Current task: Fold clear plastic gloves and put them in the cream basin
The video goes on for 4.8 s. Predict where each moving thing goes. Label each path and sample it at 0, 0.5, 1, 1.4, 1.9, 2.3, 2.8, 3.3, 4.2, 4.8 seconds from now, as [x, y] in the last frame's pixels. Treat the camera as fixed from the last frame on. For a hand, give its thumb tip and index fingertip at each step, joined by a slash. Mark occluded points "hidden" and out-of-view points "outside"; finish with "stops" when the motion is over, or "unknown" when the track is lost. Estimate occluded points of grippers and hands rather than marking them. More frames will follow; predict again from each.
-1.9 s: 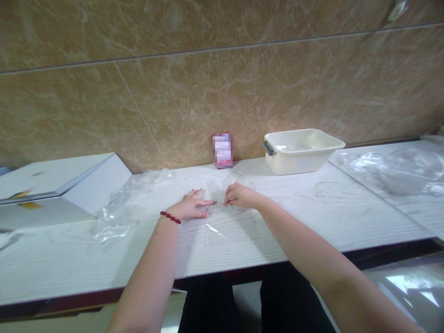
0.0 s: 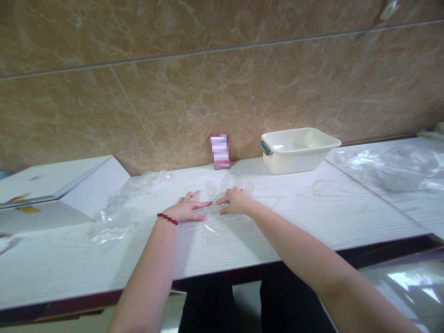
clear plastic glove: [227, 209] [227, 209] [227, 209] [227, 210] [226, 208] [229, 204] [229, 203] [229, 202] [239, 202] [238, 203]
right hand: [220, 215]/[217, 203] [227, 213]/[222, 202] [228, 211]/[224, 202] [224, 208]/[223, 200] [229, 203]/[227, 197] [263, 182]/[263, 179] [255, 183]/[256, 181] [255, 180]/[254, 181] [251, 189]/[250, 185] [248, 190]/[246, 187]

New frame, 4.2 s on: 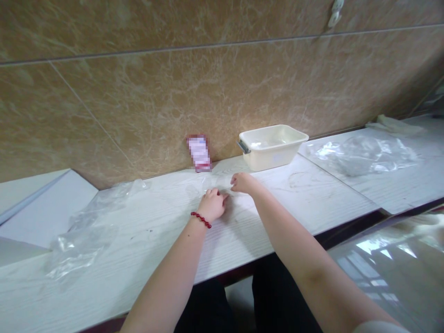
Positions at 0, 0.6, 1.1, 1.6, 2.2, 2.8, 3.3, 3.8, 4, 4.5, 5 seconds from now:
left hand: [226, 202]/[229, 197] [226, 201]/[227, 196] [214, 185]/[217, 182] [219, 192]/[219, 194] [215, 197]/[216, 193] [212, 196]/[214, 194] [211, 196]/[213, 192] [208, 196]/[211, 193] [215, 197]/[218, 191] [225, 207]/[220, 196] [224, 207]/[215, 196]
right hand: [233, 189]/[232, 185] [230, 191]/[228, 188] [228, 192]/[226, 189] [225, 197]/[223, 193] [231, 196]/[226, 191] [230, 198]/[225, 193] [231, 200]/[225, 193] stops

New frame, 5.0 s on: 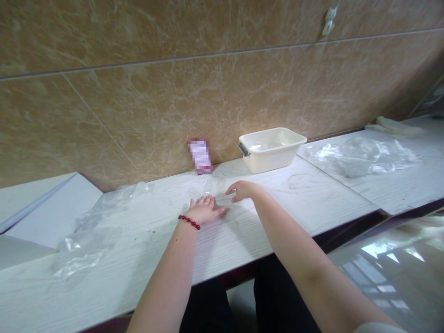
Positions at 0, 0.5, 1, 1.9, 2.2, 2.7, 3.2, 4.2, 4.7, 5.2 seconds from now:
clear plastic glove: [221, 206] [219, 206] [217, 205] [208, 216] [207, 221] [207, 224] [206, 223] [207, 230] [208, 235] [210, 233]
left hand: [224, 208]/[215, 198] [223, 209]/[213, 199] [203, 236]/[205, 224] [191, 254]/[194, 250] [191, 251]/[194, 250] [190, 245]/[193, 242] [184, 248]/[188, 244] [189, 267]/[195, 263] [189, 280]/[196, 272] [194, 269]/[207, 257]
right hand: [233, 203]/[226, 194] [234, 203]/[226, 194] [232, 198]/[227, 188] [239, 242]/[233, 237] [234, 255]/[229, 238] [227, 252]/[222, 231] [229, 239]/[221, 235] [232, 261]/[225, 258] [237, 264]/[226, 258] [241, 252]/[229, 247]

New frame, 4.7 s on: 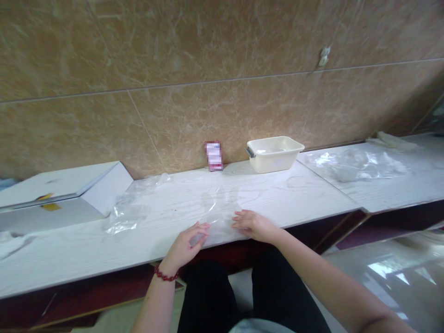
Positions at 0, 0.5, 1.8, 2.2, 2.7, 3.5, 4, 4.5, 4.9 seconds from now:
clear plastic glove: [220, 211] [221, 211] [221, 206] [222, 204] [222, 202] [222, 202] [223, 200] stops
left hand: [206, 238]/[210, 235] [208, 234]/[218, 228] [208, 218]/[214, 216] [211, 204]/[212, 204] [210, 200]/[209, 200] [207, 197]/[210, 195] [207, 199]/[207, 190] [205, 196]/[204, 187] [203, 191]/[202, 186]
right hand: [240, 233]/[232, 228] [244, 226]/[234, 223] [241, 215]/[237, 215] [238, 204]/[237, 206] [237, 201]/[236, 201] [234, 192]/[235, 192] [235, 192]/[235, 191] [235, 191]/[235, 186] [235, 191]/[234, 186]

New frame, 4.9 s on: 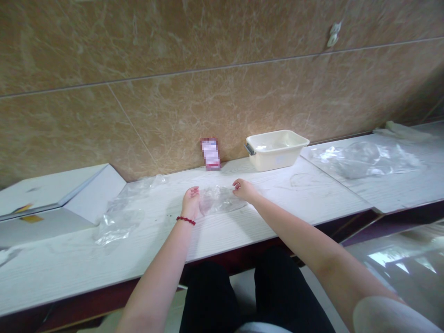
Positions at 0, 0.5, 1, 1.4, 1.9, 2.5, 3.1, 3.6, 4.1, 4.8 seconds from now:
left hand: [199, 193]/[198, 188] [203, 198]/[200, 192] [204, 198]/[204, 193] [221, 202]/[222, 194] [224, 206]/[223, 195] [224, 207]/[222, 194] [217, 204]/[215, 194] [233, 194]/[231, 186] [221, 195]/[219, 188] [219, 207]/[216, 191]
right hand: [235, 192]/[233, 187] [233, 192]/[233, 187] [232, 192]/[233, 186] [233, 193]/[235, 184] [234, 193]/[236, 183] [221, 198]/[218, 191] [222, 198]/[223, 189] [222, 206]/[220, 191] [223, 198]/[222, 189] [223, 202]/[223, 189]

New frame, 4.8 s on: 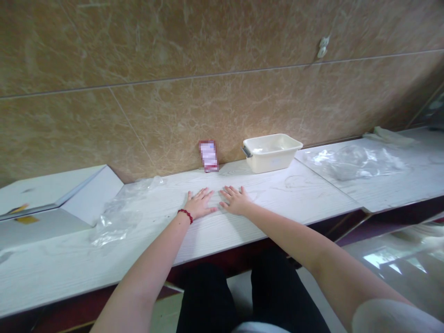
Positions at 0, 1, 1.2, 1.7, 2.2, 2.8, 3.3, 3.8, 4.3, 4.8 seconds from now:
clear plastic glove: [217, 202] [217, 203] [218, 203] [221, 203] [221, 200] [221, 201] [222, 201] [222, 201] [224, 201] [226, 199]
left hand: [216, 208]/[214, 192] [202, 219]/[206, 193] [201, 219]/[207, 192] [220, 218]/[219, 203] [237, 221]/[234, 205] [236, 221]/[231, 204] [234, 220]/[228, 204] [228, 214]/[224, 200] [219, 211]/[222, 200] [224, 201]/[227, 203]

